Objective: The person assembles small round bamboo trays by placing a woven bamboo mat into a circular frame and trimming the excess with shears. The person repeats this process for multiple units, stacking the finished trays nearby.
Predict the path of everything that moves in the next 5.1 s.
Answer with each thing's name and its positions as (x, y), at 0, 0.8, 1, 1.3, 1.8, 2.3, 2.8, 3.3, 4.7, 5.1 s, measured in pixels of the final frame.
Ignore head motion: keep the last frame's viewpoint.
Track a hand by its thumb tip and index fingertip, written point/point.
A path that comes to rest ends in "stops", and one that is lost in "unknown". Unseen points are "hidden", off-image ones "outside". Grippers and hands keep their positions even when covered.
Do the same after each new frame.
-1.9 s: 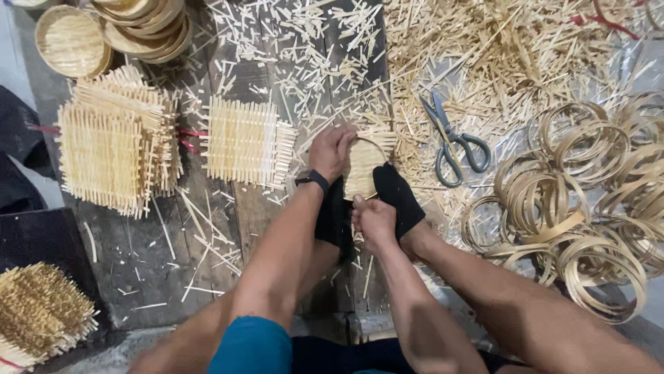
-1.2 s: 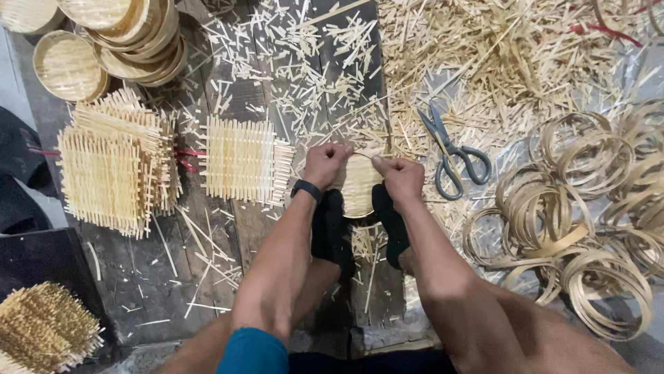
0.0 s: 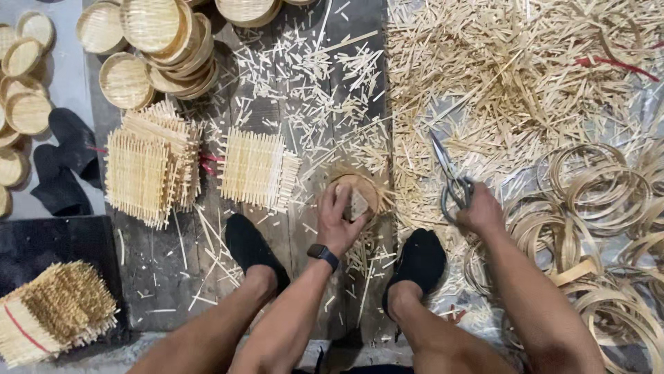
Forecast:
large metal shears: (452, 181) (418, 190) (412, 188) (409, 184) (409, 187) (414, 186) (414, 185) (420, 190) (409, 187) (448, 170)
round wooden mold with handle: (356, 198) (360, 189) (362, 188) (367, 192) (366, 196) (364, 192) (358, 193) (361, 193) (370, 197) (367, 200)
woven bamboo mat: (376, 188) (360, 164) (360, 164) (362, 168) hidden hidden hidden hidden hidden hidden
bamboo rim hoop: (354, 195) (358, 186) (359, 186) (363, 191) (362, 194) (361, 191) (358, 192) (358, 193) (367, 196) (366, 195)
left hand: (366, 215)/(349, 180) (371, 201)/(354, 174) (370, 204)/(360, 174) (368, 208)/(362, 173) (371, 217)/(374, 188) (370, 216)/(365, 182) (365, 208)/(348, 176) (363, 208)/(348, 180) (374, 224)/(386, 198) (369, 211)/(370, 186)
right hand: (464, 210)/(474, 188) (426, 204)/(442, 193) (423, 199)/(439, 189) (420, 201)/(440, 186) (420, 197)/(438, 185) (429, 196)/(439, 184) (425, 200)/(444, 189) (427, 208)/(446, 188) (419, 200)/(442, 187) (449, 194)/(470, 186)

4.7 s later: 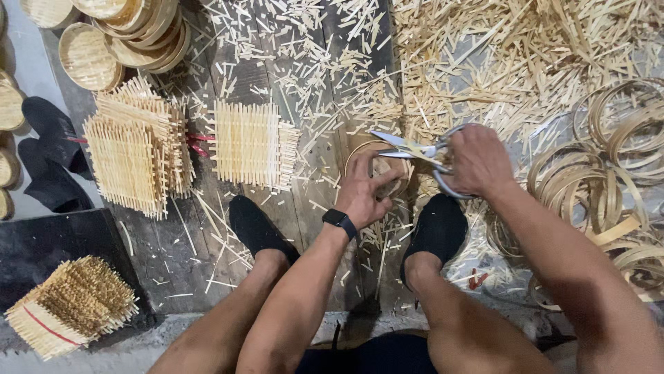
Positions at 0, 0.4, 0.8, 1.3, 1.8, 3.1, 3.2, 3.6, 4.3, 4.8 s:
large metal shears: (425, 153) (473, 128) (496, 117) stops
round wooden mold with handle: (380, 171) (376, 174) (388, 188) (387, 182) (380, 183) (405, 183) (426, 173) (398, 182) (363, 179) hidden
woven bamboo mat: hidden hidden hidden hidden hidden (347, 183) (310, 115) hidden hidden hidden
bamboo rim hoop: (377, 170) (375, 169) (387, 177) (386, 183) (379, 184) (347, 183) (310, 115) hidden hidden hidden
woven bamboo mat: (246, 144) (246, 144) (246, 144) (246, 144) (246, 144) (246, 144) (246, 144) (246, 144) (257, 141) (347, 173)
left hand: (386, 201)/(398, 172) (379, 186)/(379, 158) (383, 157)/(379, 151) (360, 159)/(366, 163) (356, 195)/(359, 191) (335, 159)/(333, 157) (274, 112)/(279, 107) (368, 166)/(362, 168) (244, 161)/(231, 171) (305, 156)/(296, 144)
right hand: (437, 168)/(465, 150) (473, 158)/(499, 146) (408, 177)/(410, 173) (413, 184)/(414, 192) (409, 178)/(407, 185) (412, 194)/(407, 180) (433, 187)/(426, 171) (414, 189)/(403, 173) (387, 188)/(387, 176) (411, 162)/(400, 157)

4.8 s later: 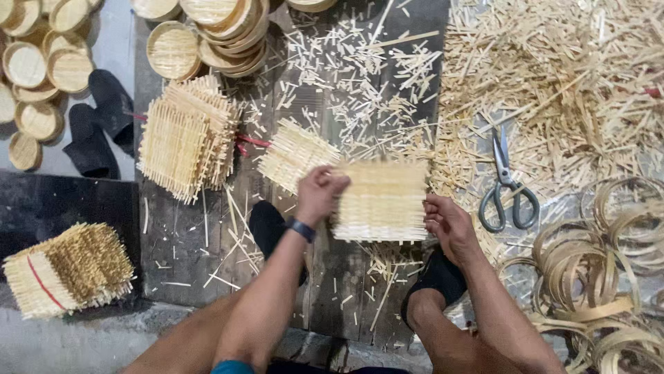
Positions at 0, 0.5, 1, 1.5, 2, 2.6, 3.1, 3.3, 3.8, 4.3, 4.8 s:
woven bamboo mat: (381, 201) (392, 204) (401, 204) stops
bamboo rim hoop: hidden hidden hidden (634, 279) (585, 300) (422, 228) (413, 301) (409, 299) (405, 225) (401, 238) (396, 222)
left hand: (343, 178)/(335, 166) (362, 208)/(357, 201) (364, 207)/(352, 201) (334, 182)/(325, 171) (470, 206)/(490, 204) (424, 199)/(435, 207) (405, 187)/(403, 244) (386, 185)/(412, 252) (351, 170)/(362, 190) (379, 176)/(366, 196) (362, 168)/(358, 188)
right hand: (438, 204)/(427, 198) (420, 214)/(431, 211) (513, 208)/(523, 207) (644, 295)/(653, 288) (658, 278)/(634, 273) (433, 293)/(426, 284) (408, 270)/(409, 255) (404, 264)/(407, 249) (478, 204)/(450, 217) (443, 201)/(454, 239) (454, 199)/(445, 236)

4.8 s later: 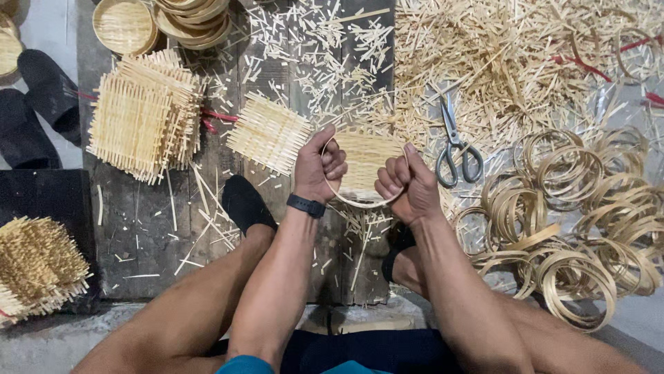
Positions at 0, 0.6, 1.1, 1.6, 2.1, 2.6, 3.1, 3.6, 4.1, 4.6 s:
bamboo rim hoop: (364, 173) (358, 169) (355, 169) (355, 170) (363, 167) (365, 163) (365, 163) (362, 165) (359, 169) (352, 165)
left hand: (328, 127)/(325, 147) (326, 166)/(327, 161) (325, 166)/(321, 161) (326, 163)/(321, 162) (349, 143)/(350, 134) (361, 134)/(361, 129) (363, 134)/(362, 132) (360, 133)/(359, 135) (359, 136)/(353, 142) (333, 139)/(327, 139)
right hand: (413, 145)/(409, 178) (383, 169)/(390, 163) (383, 166)/(389, 161) (381, 172)/(386, 168) (375, 179)/(374, 195) (355, 190)/(351, 202) (352, 188)/(350, 193) (351, 190)/(348, 199) (377, 152)/(379, 163) (346, 129)/(350, 135)

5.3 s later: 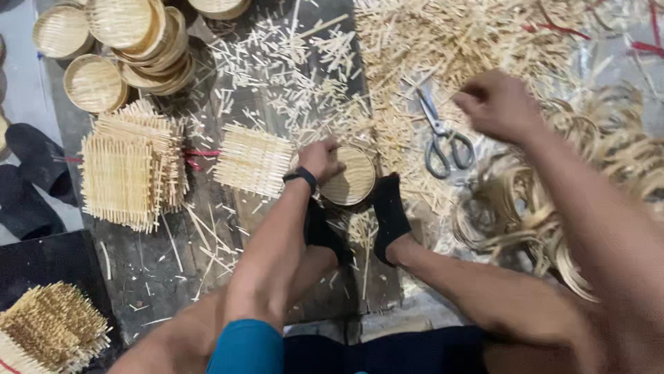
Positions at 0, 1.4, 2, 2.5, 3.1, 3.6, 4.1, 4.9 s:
large metal shears: (440, 132) (399, 161) (409, 160) (403, 157) (403, 159) (399, 159) (405, 161) (420, 150)
woven bamboo mat: (348, 175) (355, 138) (353, 141) (354, 144) (354, 142) (353, 142) hidden hidden
bamboo rim hoop: (348, 175) (358, 157) (356, 161) (359, 162) (355, 162) (353, 162) (353, 165) (360, 168)
left hand: (345, 168)/(339, 146) (374, 177)/(363, 148) (363, 176)/(341, 148) (357, 176)/(357, 149) (354, 183)/(361, 152) (367, 181)/(360, 154) (363, 179)/(350, 152) (359, 194)/(370, 164)
right hand: (457, 103)/(462, 104) (412, 175)/(425, 160) (422, 168)/(432, 154) (415, 167)/(429, 152) (419, 165)/(427, 157) (419, 165)/(426, 156) (417, 167)/(429, 156) (423, 163)/(440, 163)

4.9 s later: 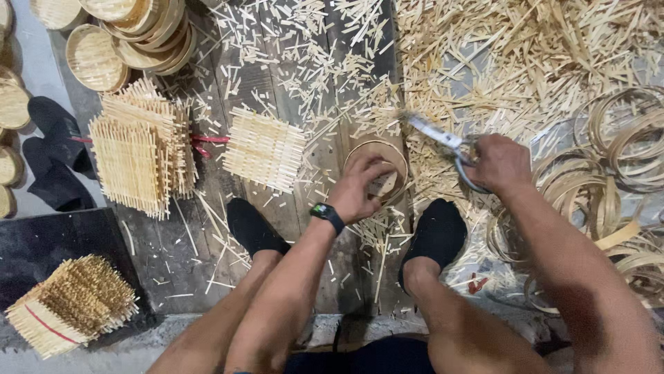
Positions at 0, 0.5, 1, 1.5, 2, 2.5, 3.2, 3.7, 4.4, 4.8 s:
large metal shears: (454, 144) (473, 130) stops
round wooden mold with handle: (379, 175) (385, 184) (382, 176) (380, 183) (386, 188) (384, 193) (386, 189) (369, 173) hidden hidden
woven bamboo mat: hidden hidden hidden hidden (374, 174) (334, 171) hidden hidden hidden hidden
bamboo rim hoop: (376, 171) (386, 173) (381, 176) (377, 181) (374, 174) (334, 171) hidden hidden hidden hidden
woven bamboo mat: (264, 150) (264, 150) (264, 150) (264, 150) (264, 150) (264, 150) (264, 150) (263, 144) (351, 163) (374, 169)
left hand: (373, 201)/(388, 167) (380, 156)/(377, 150) (354, 173)/(361, 177) (354, 193)/(358, 190) (373, 173)/(375, 159) (315, 140)/(322, 142) (362, 166)/(357, 162) (296, 182)/(258, 152) (374, 202)/(370, 195) (338, 170)/(321, 159)
right hand: (456, 164)/(478, 164) (411, 170)/(412, 170) (412, 181)/(410, 186) (408, 182)/(414, 181) (384, 199)/(389, 193) (391, 203)/(391, 190) (411, 195)/(395, 189) (391, 184)/(387, 179) (415, 170)/(398, 169) (405, 171)/(410, 166)

